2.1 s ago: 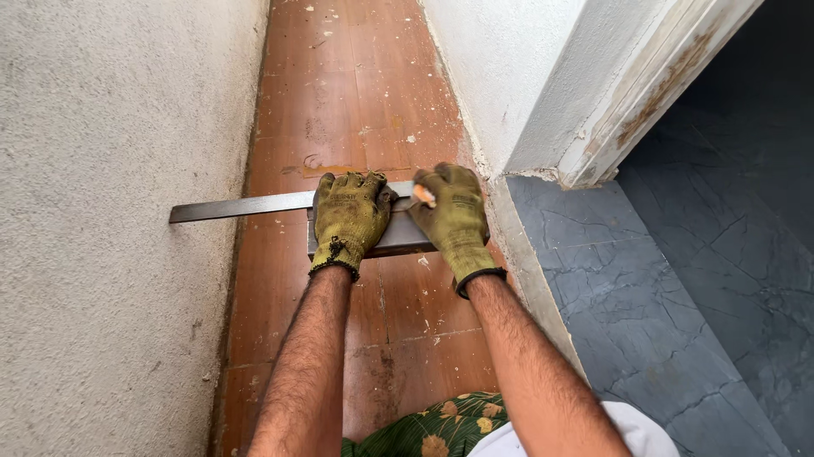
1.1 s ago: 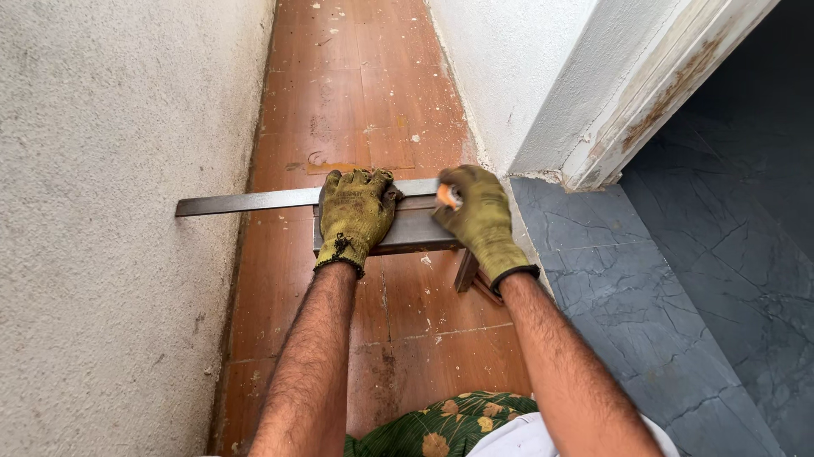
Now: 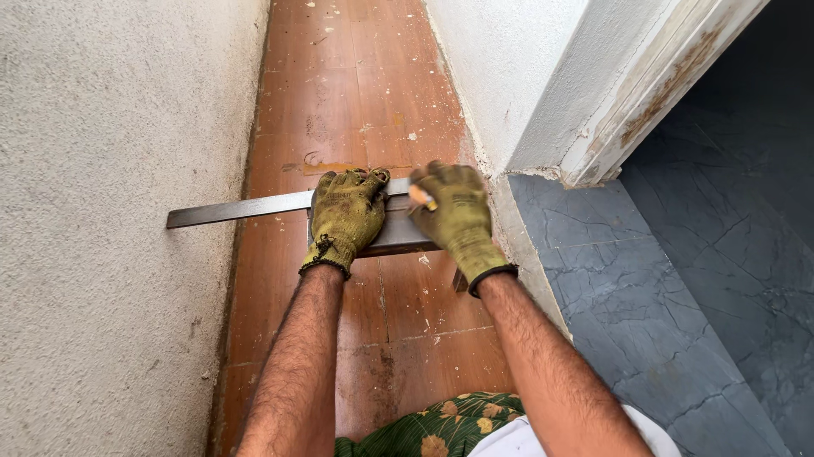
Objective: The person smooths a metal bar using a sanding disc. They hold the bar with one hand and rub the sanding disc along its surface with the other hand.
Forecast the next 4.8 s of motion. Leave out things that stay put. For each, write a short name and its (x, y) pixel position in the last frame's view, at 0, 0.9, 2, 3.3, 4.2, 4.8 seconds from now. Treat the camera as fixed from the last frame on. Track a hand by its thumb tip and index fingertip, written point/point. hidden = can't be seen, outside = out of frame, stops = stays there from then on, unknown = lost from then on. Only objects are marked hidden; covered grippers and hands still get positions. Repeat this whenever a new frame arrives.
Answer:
yellow and orange sanding disc: (424, 197) (401, 198) (457, 170) (420, 192) stops
right hand: (407, 219)/(407, 183) (396, 217)/(404, 177) (440, 174)/(465, 146) (411, 201)/(412, 172) (411, 200)/(414, 170) (414, 206)/(416, 168)

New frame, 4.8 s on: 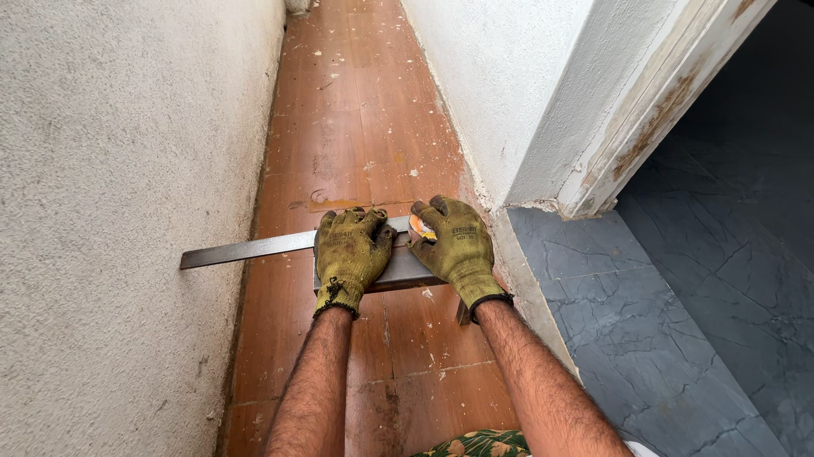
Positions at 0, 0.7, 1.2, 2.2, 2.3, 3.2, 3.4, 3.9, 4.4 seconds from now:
right hand: (418, 242)/(419, 206) (416, 243)/(418, 210) (413, 244)/(411, 212) (413, 248)/(416, 215) (412, 244)/(415, 213) (410, 247)/(413, 215) (412, 250)/(415, 216) (414, 243)/(421, 210) (412, 258)/(410, 225)

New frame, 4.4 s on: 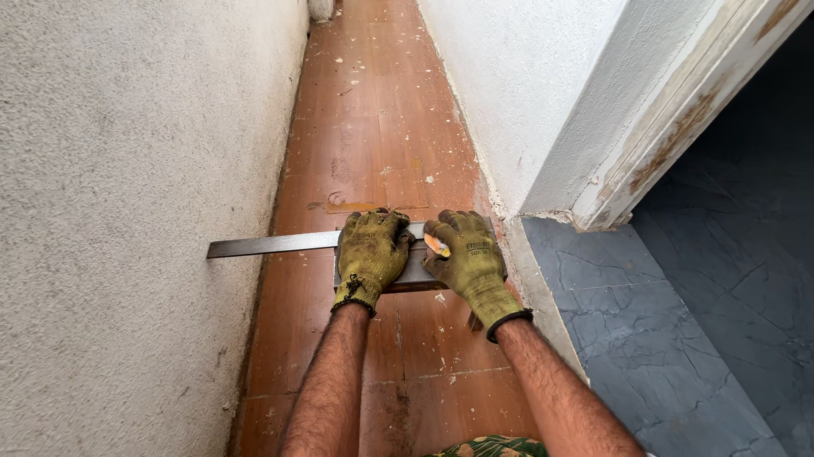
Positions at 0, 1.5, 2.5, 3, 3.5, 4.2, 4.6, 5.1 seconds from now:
yellow and orange sanding disc: (438, 245) (435, 248) (483, 219) (466, 218) (462, 218) (457, 220) (469, 221) (468, 218)
left hand: (410, 234)/(404, 221) (412, 237)/(400, 222) (425, 247)/(402, 231) (425, 246)/(401, 230) (422, 245)/(403, 227) stops
right hand: (430, 261)/(429, 228) (429, 262)/(430, 226) (471, 215)/(484, 201) (448, 226)/(465, 200) (447, 225)/(462, 201) (438, 227)/(451, 205) (458, 231)/(474, 196) (459, 232)/(467, 201)

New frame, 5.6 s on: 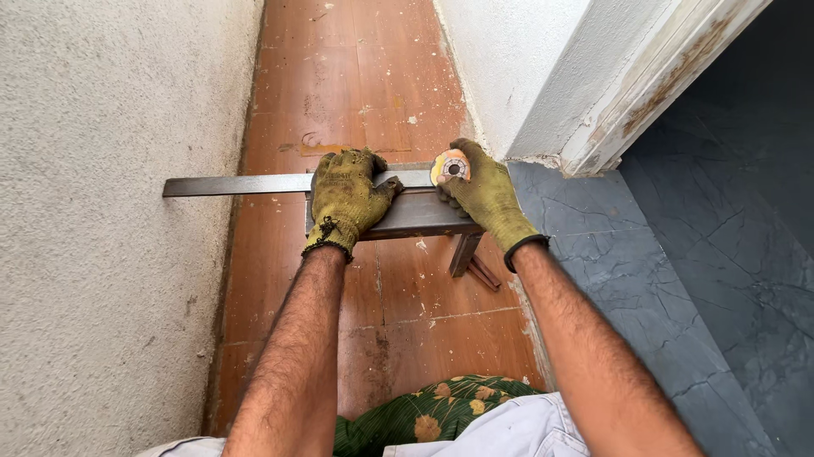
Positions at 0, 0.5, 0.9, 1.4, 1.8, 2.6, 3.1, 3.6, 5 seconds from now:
yellow and orange sanding disc: (452, 169) (457, 167) (456, 172) (441, 175) (423, 177) (451, 162) (447, 162) (433, 168) (448, 162)
right hand: (441, 182)/(455, 149) (444, 183)/(468, 152) (438, 176)/(462, 147) (427, 183)/(455, 153) (416, 185)/(441, 154) (436, 175)/(462, 144) (436, 176)/(457, 142) (428, 176)/(449, 141) (440, 178)/(452, 149)

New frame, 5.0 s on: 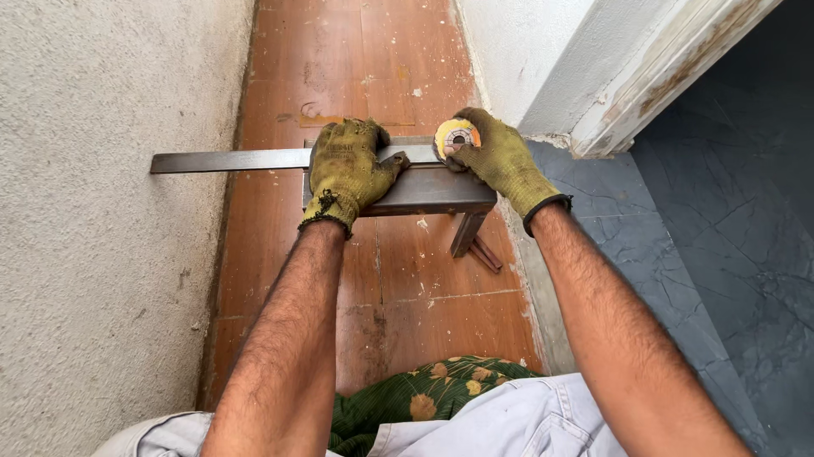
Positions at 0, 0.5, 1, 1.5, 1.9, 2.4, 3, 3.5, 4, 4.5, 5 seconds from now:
flat metal bar: (301, 159) (301, 164) (297, 168) (300, 175) (297, 169) (329, 161) (361, 164) (375, 164) (402, 159) (413, 161) (415, 155)
yellow and orange sanding disc: (457, 140) (456, 144) (457, 138) (457, 145) (443, 141) (454, 143) (431, 155) (439, 158) (428, 151) (384, 163) (405, 152)
left hand: (405, 167)/(382, 149) (403, 165)/(382, 148) (403, 169)/(380, 150) (401, 168)/(380, 150) (402, 166)/(381, 149) (324, 184)/(296, 146) (281, 185)/(271, 182) (267, 168)/(257, 182) (290, 164)/(281, 162) (296, 173)/(291, 172) (307, 167)/(292, 161)
right hand: (447, 156)/(462, 126) (442, 154)/(460, 123) (448, 144)/(472, 120) (447, 147)/(471, 122) (436, 152)/(455, 131) (452, 158)/(462, 129) (422, 164)/(428, 139) (425, 159)/(436, 138) (417, 155)/(418, 132) (380, 168)/(377, 143) (399, 161)/(399, 134)

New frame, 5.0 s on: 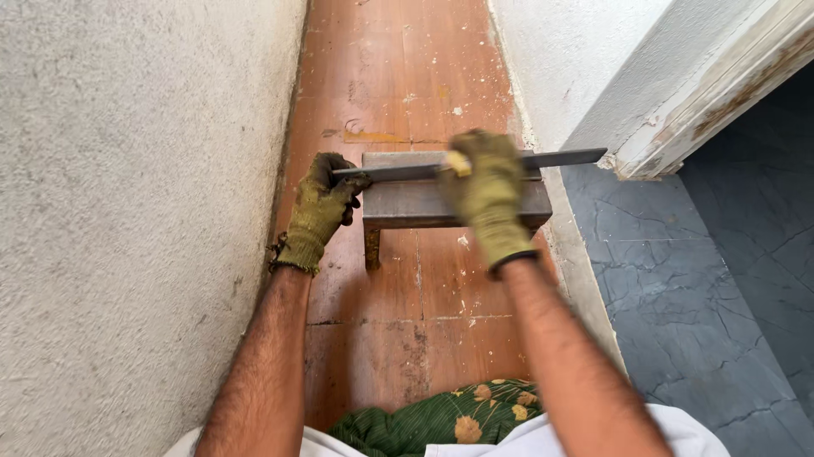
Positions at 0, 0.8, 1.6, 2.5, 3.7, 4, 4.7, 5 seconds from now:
flat metal bar: (467, 166) (476, 158) (473, 156) (471, 154) (460, 149) (465, 145) (461, 140) (459, 142)
yellow and orange sanding disc: (458, 164) (361, 178) (405, 168) (397, 174) (356, 183) (370, 165) (351, 185) (359, 187)
left hand: (362, 176)/(348, 169) (355, 178)/(352, 162) (347, 179)/(346, 165) (351, 178)/(353, 163) (346, 180)/(354, 166) (348, 184)/(353, 168) (352, 180)/(355, 164) (352, 178)/(357, 166)
right hand: (451, 172)/(453, 146) (362, 187)/(352, 160) (389, 187)/(394, 158) (387, 188)/(383, 156) (347, 190)/(347, 160) (356, 183)/(362, 160) (349, 184)/(346, 162) (355, 197)/(344, 177)

